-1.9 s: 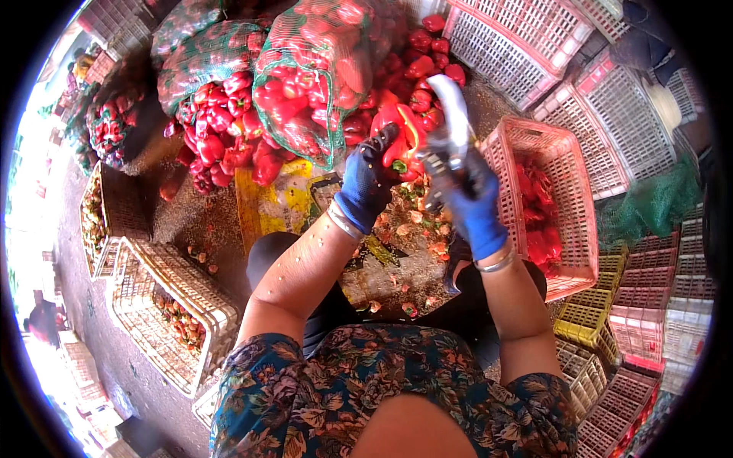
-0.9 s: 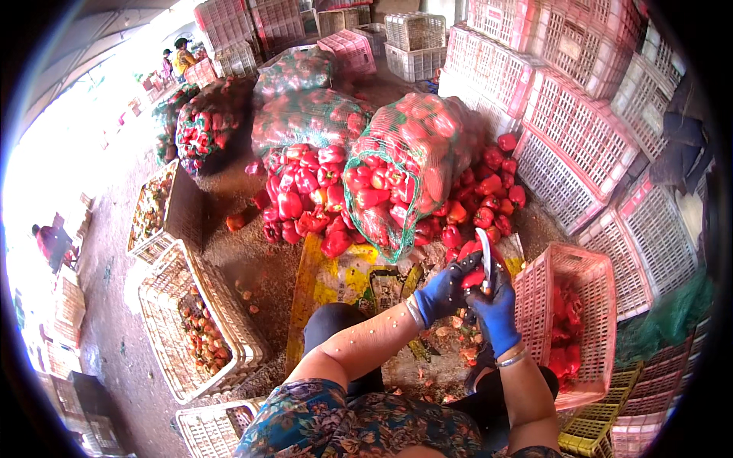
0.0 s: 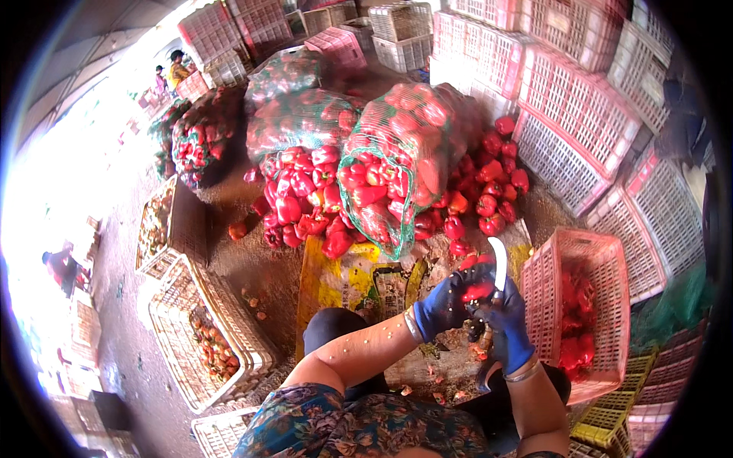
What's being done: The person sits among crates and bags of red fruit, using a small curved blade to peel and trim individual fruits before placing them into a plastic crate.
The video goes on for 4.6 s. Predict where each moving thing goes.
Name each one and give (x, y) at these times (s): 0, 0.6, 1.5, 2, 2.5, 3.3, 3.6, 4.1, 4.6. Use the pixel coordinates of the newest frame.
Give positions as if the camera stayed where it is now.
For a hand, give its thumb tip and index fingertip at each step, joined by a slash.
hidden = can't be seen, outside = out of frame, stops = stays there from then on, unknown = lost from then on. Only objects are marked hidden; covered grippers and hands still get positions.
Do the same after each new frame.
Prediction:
curved knife with wooden handle: (499, 275) (541, 275) (500, 290) (506, 285) (518, 287) (526, 273) (543, 277) (622, 297) (623, 371)
red bell pepper: (478, 282) (490, 285) (482, 290) (485, 279) (476, 263) (486, 290) (505, 290) (575, 298) (614, 343)
left hand: (485, 304)/(498, 273) (486, 307)/(491, 282) (484, 278)/(500, 274) (489, 297)/(490, 261) (470, 248)/(480, 245) (472, 275)/(480, 258) (487, 273)/(492, 264) (552, 274)/(556, 253) (590, 263)/(595, 258)
right hand: (478, 306)/(487, 273) (505, 299)/(515, 284) (478, 318)/(488, 278) (477, 311)/(493, 276) (492, 314)/(510, 275) (503, 296)/(507, 282) (524, 299)/(527, 297) (606, 311)/(602, 299) (606, 361)/(610, 358)

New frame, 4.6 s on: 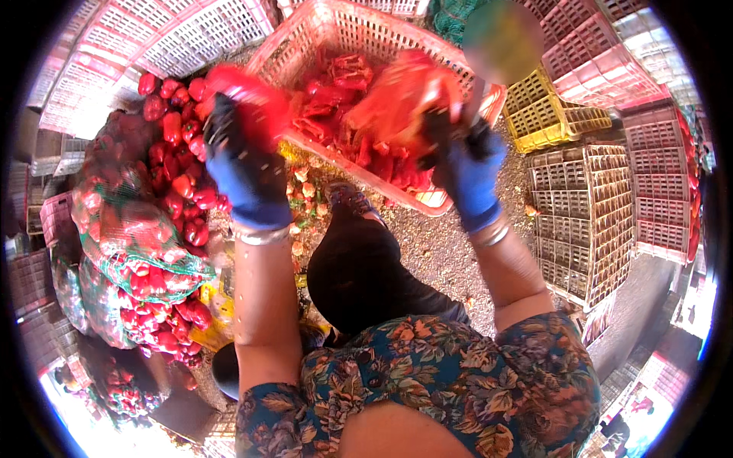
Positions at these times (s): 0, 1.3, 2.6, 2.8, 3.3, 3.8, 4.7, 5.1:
curved knife with wooden handle: (473, 105) (214, 154) (197, 178) (192, 187) (200, 202) (179, 210) (202, 230) (194, 221)
green mesh sack of red peppers: (135, 212) (128, 239) (135, 239) stops
left hand: (226, 114)/(234, 92) (151, 220)/(153, 215) (153, 236)/(143, 238) (163, 224)/(147, 223) (181, 242)/(162, 242) (181, 249)/(159, 231) (182, 239)/(168, 235) (166, 238)/(168, 226)
right hand: (425, 128)/(428, 114) (206, 161)/(211, 156) (192, 187)/(196, 181) (191, 197)/(193, 194) (195, 215)/(199, 211) (190, 222)/(186, 215) (213, 235)/(211, 232) (212, 234)/(193, 219)

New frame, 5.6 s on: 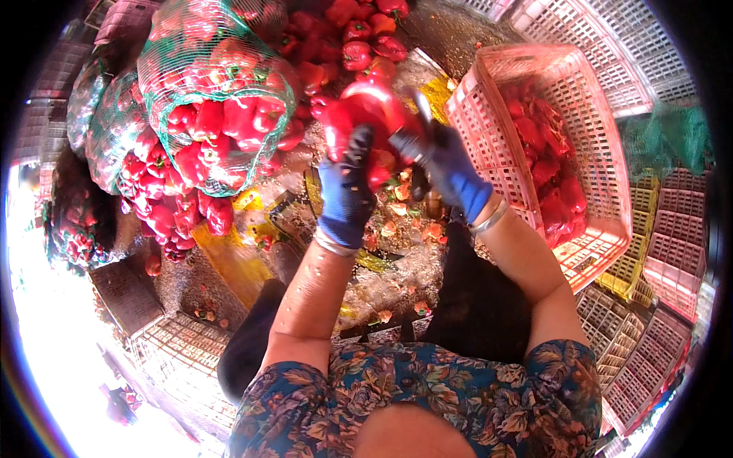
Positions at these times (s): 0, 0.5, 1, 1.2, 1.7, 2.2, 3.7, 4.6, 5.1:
curved knife with wooden handle: (425, 117) (393, 156) (420, 140) (403, 154) (434, 144) (427, 162) (577, 123) (364, 101) (394, 124)
red bell pepper: (364, 124) (392, 128) (405, 134) (406, 137) (403, 140) (384, 136) (409, 128) stops
red bell pepper: hidden hidden hidden hidden hidden hidden (205, 118) (335, 121) (331, 104)
left hand: (361, 131)/(363, 119) (354, 129)/(374, 120) (387, 140)/(396, 134) (388, 144)/(395, 134) (383, 127)/(406, 129) (364, 132)/(376, 129) (234, 109)/(203, 108) (309, 121)/(320, 106) (321, 103)/(329, 91)
right hand: (395, 140)/(391, 128) (391, 186)/(386, 128) (407, 182)/(395, 138) (400, 190)/(389, 143) (424, 174)/(407, 155) (439, 188)/(407, 175) (564, 137)/(549, 115) (371, 121)/(366, 121) (396, 149)/(393, 139)

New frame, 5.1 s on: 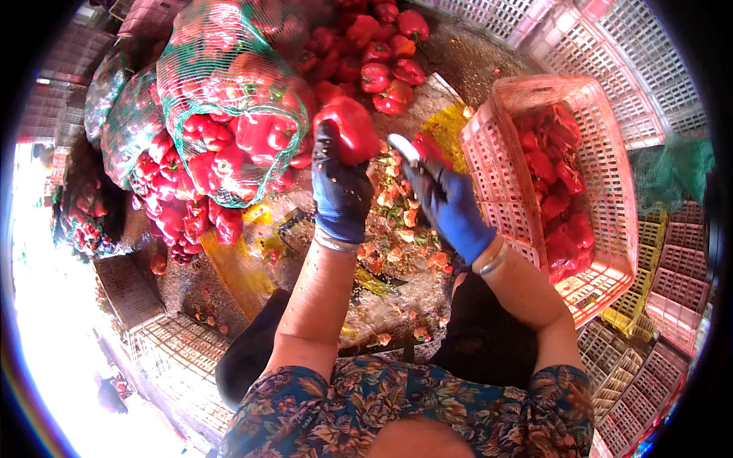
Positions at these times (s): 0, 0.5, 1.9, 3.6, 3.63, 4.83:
curved knife with wooden handle: (409, 155) (457, 212) hidden (452, 207) (446, 204) (545, 145)
red bell pepper: (428, 149) (428, 149) (428, 149) (428, 149) (428, 149) (500, 105)
red bell pepper: (347, 131) (410, 156) (565, 122) hidden hidden hidden
left hand: (337, 129)/(346, 116) (424, 181)/(403, 136) (499, 136)/(505, 104) (271, 160)/(272, 151) (281, 163)/(282, 153) (250, 157)/(223, 143)
right hand: (409, 180)/(407, 169) (433, 157)/(424, 148) (430, 182)/(434, 177) (444, 160)/(439, 155) (436, 170)/(426, 168) (527, 123)/(532, 123)

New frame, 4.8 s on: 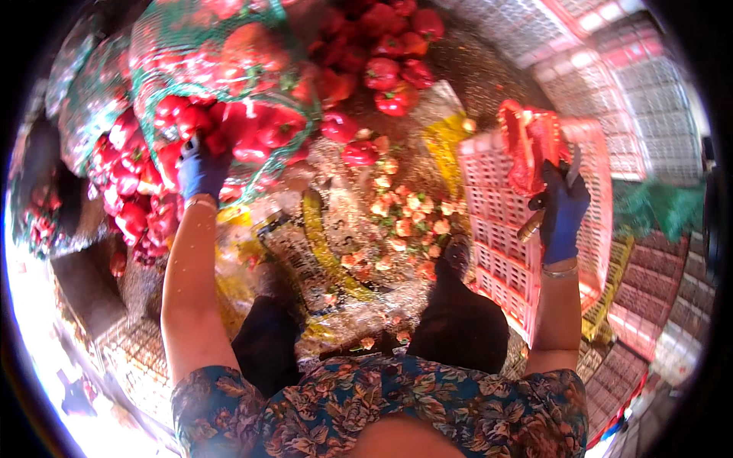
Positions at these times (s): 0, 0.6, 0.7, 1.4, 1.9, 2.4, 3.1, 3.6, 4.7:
curved knife with wooden handle: (559, 189) (553, 215) (489, 265) (479, 219) (460, 170) (424, 177) (432, 234) (467, 185) (464, 196)
red bell pepper: (213, 132) (201, 132) (223, 115) (415, 235) (399, 192) (400, 212) (366, 195) (413, 209) (403, 192)
left hand: (230, 150)/(198, 130) (192, 152)/(191, 135) (202, 146)/(211, 126) (416, 273)/(422, 188) (400, 221)/(389, 169) (394, 200)/(393, 171) (339, 178)/(348, 153) (418, 195)/(408, 174) (412, 201)/(385, 174)
right hand: (548, 165)/(550, 164) (566, 202)/(545, 179) (499, 219)/(477, 210) (473, 231)/(446, 206) (460, 202)/(449, 189) (425, 204)/(426, 206) (436, 248)/(432, 242) (445, 218)/(441, 175) (445, 208)/(445, 179)

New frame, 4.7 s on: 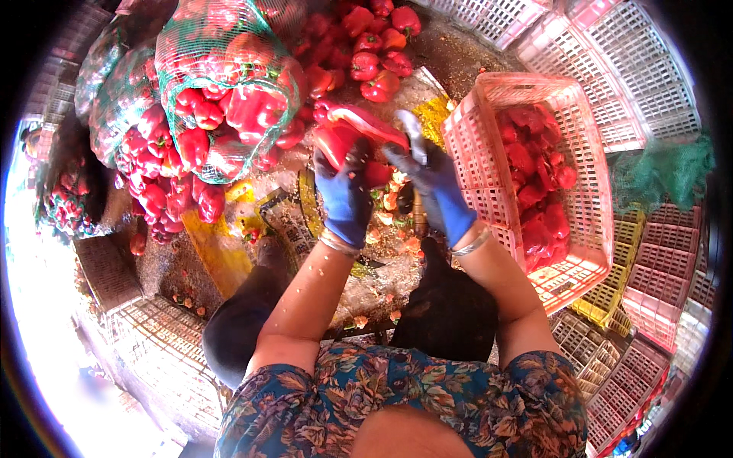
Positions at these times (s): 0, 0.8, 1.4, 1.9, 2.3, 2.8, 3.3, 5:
curved knife with wooden handle: (416, 143) (422, 137) (471, 129) (429, 146) (500, 157) (618, 224) (554, 160) (395, 155)
red bell pepper: (359, 143) (397, 171) (405, 179) (398, 161) (441, 180) (531, 103) hidden hidden
left hand: (365, 148)/(344, 131) (396, 163)/(385, 136) (381, 158)/(381, 150) (391, 148)/(391, 131) (395, 134)/(418, 127) (536, 88)/(522, 79) (236, 116)/(212, 111) (209, 152)/(174, 136)
right hand: (395, 152)/(399, 132) (408, 165)/(420, 149) (445, 149)/(460, 143) (406, 173)/(409, 145) (462, 177)/(458, 155) (593, 196)/(596, 184) (540, 158)/(540, 145) (379, 158)/(379, 160)

